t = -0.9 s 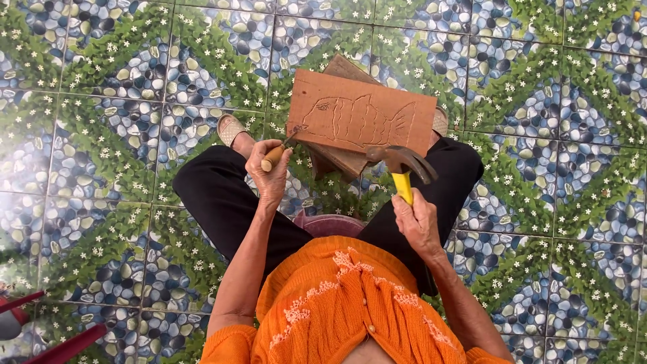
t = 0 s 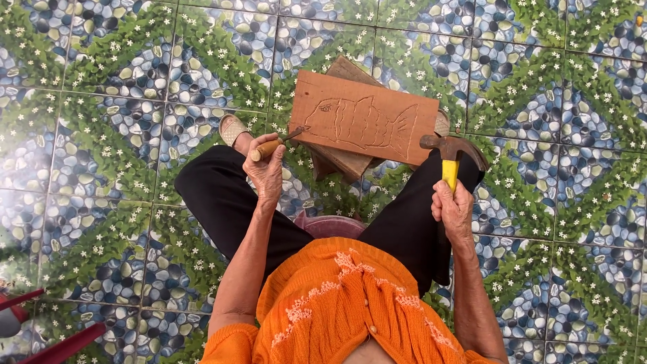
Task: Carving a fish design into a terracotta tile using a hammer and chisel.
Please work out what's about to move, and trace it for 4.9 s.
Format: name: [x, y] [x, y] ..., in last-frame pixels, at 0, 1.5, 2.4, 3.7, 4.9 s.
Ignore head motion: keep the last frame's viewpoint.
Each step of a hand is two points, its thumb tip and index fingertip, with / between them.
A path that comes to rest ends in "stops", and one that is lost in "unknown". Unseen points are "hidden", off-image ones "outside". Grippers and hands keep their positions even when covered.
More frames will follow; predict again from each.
claw hammer with yellow and black handle: [450, 172] [354, 137] [317, 137] [306, 139] [315, 137]
wooden-handled chisel: [276, 145] [287, 124] [282, 130] hidden hidden
left hand: [283, 141]/[274, 131] [297, 129]/[293, 118] [298, 129]/[296, 124] [289, 121]/[294, 124] [292, 124]/[296, 135]
right hand: [442, 180]/[435, 190] [359, 150]/[358, 155] [318, 150]/[333, 152] [313, 148]/[315, 143] [319, 150]/[332, 144]

